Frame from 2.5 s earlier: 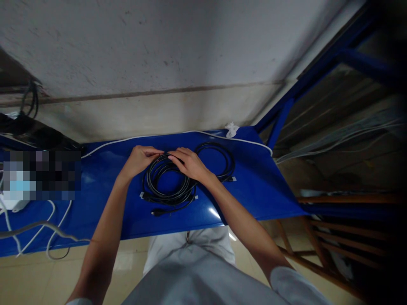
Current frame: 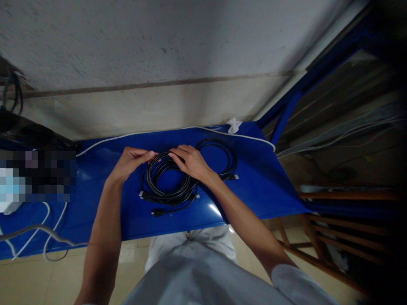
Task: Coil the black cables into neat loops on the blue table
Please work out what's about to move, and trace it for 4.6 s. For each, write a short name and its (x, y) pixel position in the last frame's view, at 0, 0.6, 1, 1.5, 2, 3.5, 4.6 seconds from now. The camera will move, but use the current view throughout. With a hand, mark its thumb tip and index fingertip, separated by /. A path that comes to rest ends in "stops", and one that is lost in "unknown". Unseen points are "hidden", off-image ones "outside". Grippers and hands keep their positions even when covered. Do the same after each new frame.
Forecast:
left hand: (156, 154)/(157, 155) (162, 158)/(164, 153) (163, 158)/(164, 152) (164, 160)/(166, 151) (170, 157)/(169, 153) (169, 156)/(169, 151) (169, 156)/(173, 154)

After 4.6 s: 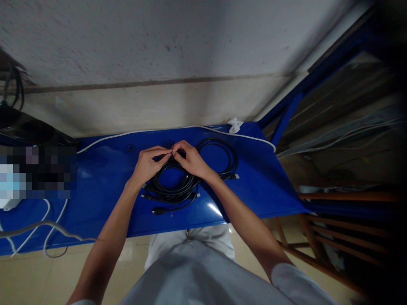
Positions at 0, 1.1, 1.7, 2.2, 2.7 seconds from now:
left hand: (171, 155)/(174, 153) (166, 154)/(168, 153) stops
right hand: (174, 153)/(173, 154) (169, 150)/(167, 148) (168, 150)/(163, 156) (167, 151)/(166, 158) (167, 149)/(164, 153)

